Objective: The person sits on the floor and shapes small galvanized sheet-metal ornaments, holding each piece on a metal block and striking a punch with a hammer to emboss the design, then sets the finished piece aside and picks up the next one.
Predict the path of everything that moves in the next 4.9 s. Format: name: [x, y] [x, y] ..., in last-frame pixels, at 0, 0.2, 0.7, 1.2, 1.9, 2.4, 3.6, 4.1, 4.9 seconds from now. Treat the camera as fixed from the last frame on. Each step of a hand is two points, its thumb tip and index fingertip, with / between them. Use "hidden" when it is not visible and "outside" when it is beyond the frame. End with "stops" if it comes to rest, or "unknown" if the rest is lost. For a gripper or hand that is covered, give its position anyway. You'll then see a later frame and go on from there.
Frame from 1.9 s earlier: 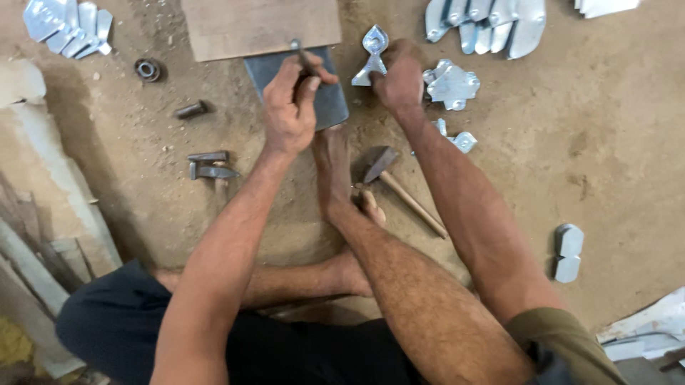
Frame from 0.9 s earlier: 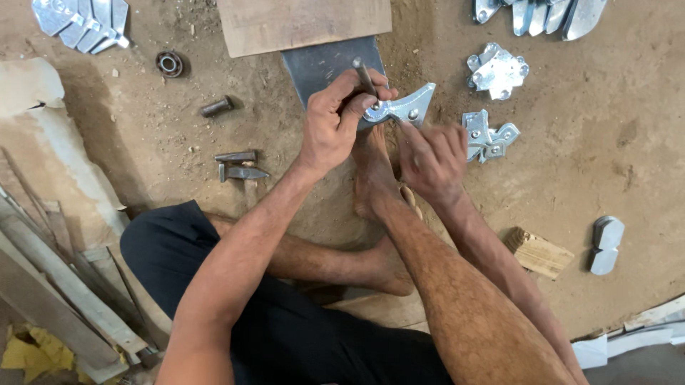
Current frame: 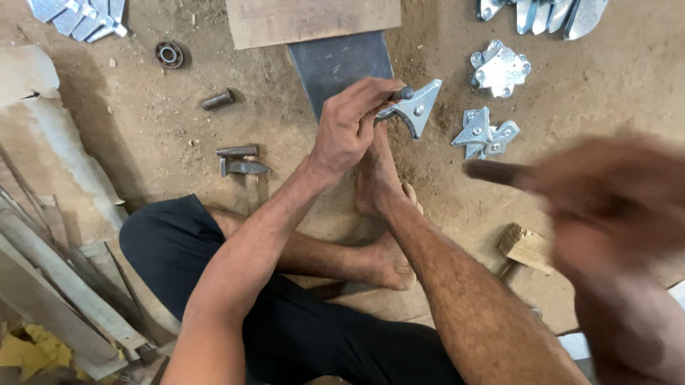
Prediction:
steel punch: [397, 96] [388, 94] [363, 61] [307, 46] [389, 88] [399, 92] hidden [343, 33] [366, 57]
large wooden-handled hammer: [535, 182] [486, 141] [438, 176] [438, 176] [429, 168] [587, 200] hidden [450, 153] [454, 152]
thin brown board: [314, 17] [314, 17] [314, 17] [314, 17] [314, 17] [314, 17] hidden [350, 70] [343, 81]
fish-shaped sheet-metal ornament: [409, 108] [407, 101] [400, 99] [437, 60] [399, 103] [404, 101] [355, 6] [359, 90] [365, 97]
left hand: [370, 107]/[399, 86] [376, 95]/[401, 86] [371, 77]/[380, 60] [328, 62]/[334, 43] [378, 95]/[399, 84] [375, 106]/[399, 83] unknown
right hand: [544, 179]/[534, 187] [483, 170]/[498, 168] [416, 111]/[451, 63] [455, 33]/[464, 16] [423, 159]/[446, 143] [543, 218]/[525, 206] [378, 59]/[365, 45] [376, 135]/[359, 118] [471, 187]/[478, 174]

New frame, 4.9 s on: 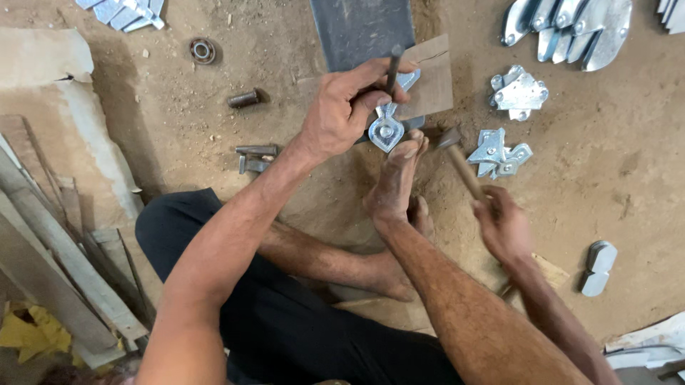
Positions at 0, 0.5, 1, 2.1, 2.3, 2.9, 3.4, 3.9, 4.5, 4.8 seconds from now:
steel punch: [393, 71] [407, 92] [396, 73] [400, 81] [352, 20] [351, 46] [404, 104] [404, 100] [407, 102] [408, 109]
large wooden-handled hammer: [463, 169] [531, 145] [544, 157] [503, 119] [525, 158] [506, 155] [492, 164] [511, 158] [538, 173] [599, 191]
fish-shaped sheet-metal ornament: [390, 107] [390, 107] [390, 107] [390, 107] [390, 107] [374, 135] stops
left hand: [383, 91]/[408, 66] [379, 100]/[404, 83] [382, 87]/[402, 75] [379, 84]/[402, 69] [378, 62]/[378, 41] [375, 88]/[377, 61] [385, 108]/[404, 94] [377, 112]/[403, 99] [374, 112]/[409, 97] [369, 117]/[407, 103]
right hand: [477, 205]/[485, 193] [531, 218]/[545, 176] [559, 231]/[572, 193] [518, 193]/[521, 161] [527, 222]/[522, 192] [505, 220]/[506, 187] [509, 225]/[516, 189] [533, 229]/[541, 202] [549, 244]/[560, 210] [546, 241]/[554, 234]

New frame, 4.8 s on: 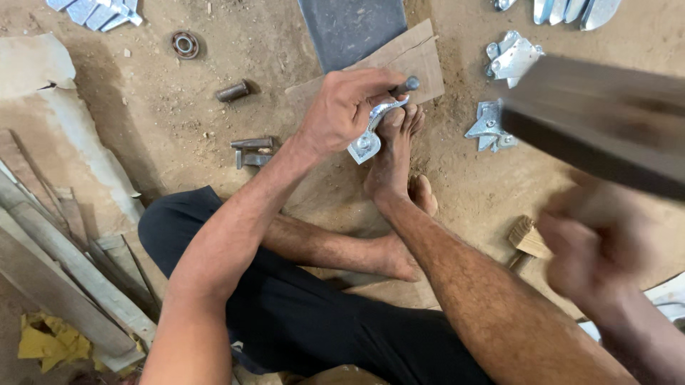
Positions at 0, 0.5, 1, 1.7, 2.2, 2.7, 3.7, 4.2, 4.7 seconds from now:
steel punch: [402, 88] [376, 71] [383, 80] [382, 83] [378, 80] [396, 68] [68, 30] [331, 83] [281, 49]
large wooden-handled hammer: [605, 155] [504, 122] [616, 152] [468, 102] [469, 108] [455, 188] stops
fish-shaped sheet-metal ornament: [372, 123] [372, 123] [372, 123] [372, 123] [372, 123] [378, 111] [167, 81] stops
fish-shaped sheet-metal ornament: [491, 124] [491, 124] [491, 124] [491, 124] [491, 124] [491, 124] [495, 127] [494, 122] [501, 134]
left hand: [362, 99]/[401, 81] [365, 82]/[381, 73] [357, 88]/[382, 73] [351, 86]/[384, 69] [356, 81]/[380, 67] [369, 105]/[368, 77] [120, 12]/[98, 8] [348, 127]/[328, 70] [327, 86]/[306, 54]
right hand: [552, 211]/[559, 203] [520, 192]/[529, 155] [556, 194]/[558, 160] [509, 181]/[518, 146] [506, 178]/[512, 156] [465, 201]/[477, 190] [399, 93]/[411, 73] [498, 136]/[516, 122] [492, 144]/[505, 136]

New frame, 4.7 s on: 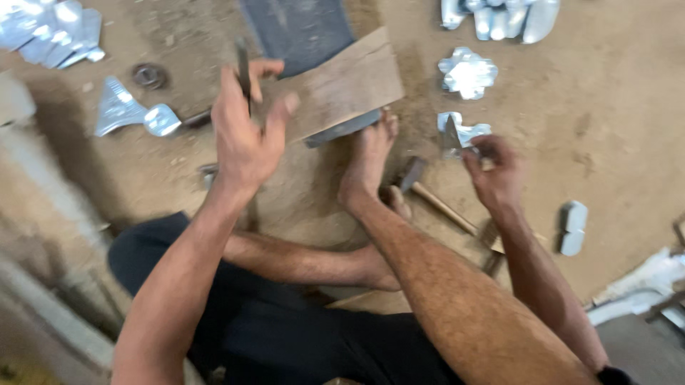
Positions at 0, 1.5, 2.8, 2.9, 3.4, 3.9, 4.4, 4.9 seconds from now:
steel punch: [244, 75] [353, 88] [329, 63] [343, 76] [340, 87] [335, 90] [363, 85] [361, 98]
large wooden-handled hammer: [430, 197] [466, 182] [450, 116] [443, 115] [421, 114] [466, 124] [450, 140] [547, 155]
fish-shaped sheet-metal ornament: [463, 142] [339, 107] [339, 107] [339, 107] [339, 107] [341, 131] [335, 132] [335, 132]
left hand: [292, 107]/[269, 78] [336, 95]/[355, 82] [327, 85]/[342, 73] [329, 90]/[346, 78] [327, 92]/[350, 79] [335, 113]/[325, 90] [344, 104]/[363, 93] [336, 106]/[357, 88]
right hand: [459, 151]/[471, 144] [473, 210]/[475, 202] [468, 162]/[475, 111] [469, 165]/[476, 114] [442, 163]/[445, 118] [471, 168]/[472, 130] [457, 180]/[460, 142] [500, 179]/[504, 155]

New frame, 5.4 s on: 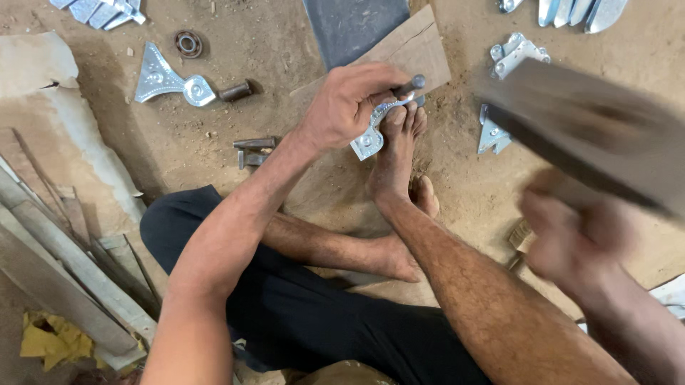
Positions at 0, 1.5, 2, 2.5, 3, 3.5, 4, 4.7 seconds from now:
steel punch: [407, 87] [385, 77] [387, 73] [383, 69] [341, 21] [214, 33] [104, 45] [354, 24]
large wooden-handled hammer: [583, 166] [587, 147] [622, 154] [627, 136] [506, 185] [463, 195] [463, 195] hidden
fish-shaped sheet-metal ornament: [376, 120] [376, 120] [376, 120] [376, 120] [376, 120] [370, 106] [174, 80] [158, 82]
fish-shaped sheet-metal ornament: [493, 136] [493, 136] [493, 136] [493, 136] [493, 136] [508, 135] [507, 143] [371, 83]
left hand: [380, 93]/[405, 81] [362, 83]/[384, 70] [370, 80]/[389, 65] [364, 80]/[384, 63] [350, 40]/[357, 22] [346, 102]/[334, 78] [140, 51]/[109, 52] [369, 71]/[342, 44]
right hand: [529, 173]/[525, 159] [508, 148]/[508, 171] [552, 193]/[544, 167] [578, 206]/[563, 175] [487, 193]/[493, 179] [514, 136]/[538, 114] [418, 110]/[436, 78] [391, 141]/[378, 126]

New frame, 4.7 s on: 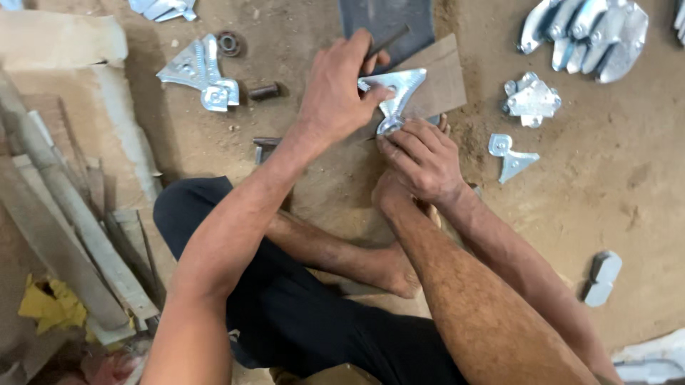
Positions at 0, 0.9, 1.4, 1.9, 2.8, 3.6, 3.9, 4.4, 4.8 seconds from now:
steel punch: [382, 45] [400, 75] [411, 96] [402, 78] [407, 92] [397, 87] [401, 67] [415, 98] [415, 104]
large wooden-handled hammer: hidden [473, 208] [561, 153] [565, 154] [631, 150] [520, 151] [506, 159] [500, 156] [504, 130]
fish-shaped sheet-metal ornament: [393, 97] [394, 113] [394, 113] [394, 113] [394, 113] [390, 131] stops
left hand: [390, 90]/[368, 62] [389, 93]/[411, 79] [384, 102]/[411, 89] [392, 89]/[409, 83] [385, 97]/[410, 86] [389, 105]/[393, 87] [394, 91]/[413, 80] [396, 105]/[422, 95] [386, 109]/[421, 94]
right hand: [402, 158]/[393, 141] [476, 224]/[484, 214] [536, 196]/[539, 169] [560, 200]/[559, 172] [573, 186]/[544, 192] [514, 196]/[521, 160] [502, 201]/[510, 163] [507, 202]/[521, 162] [515, 188]/[521, 160]

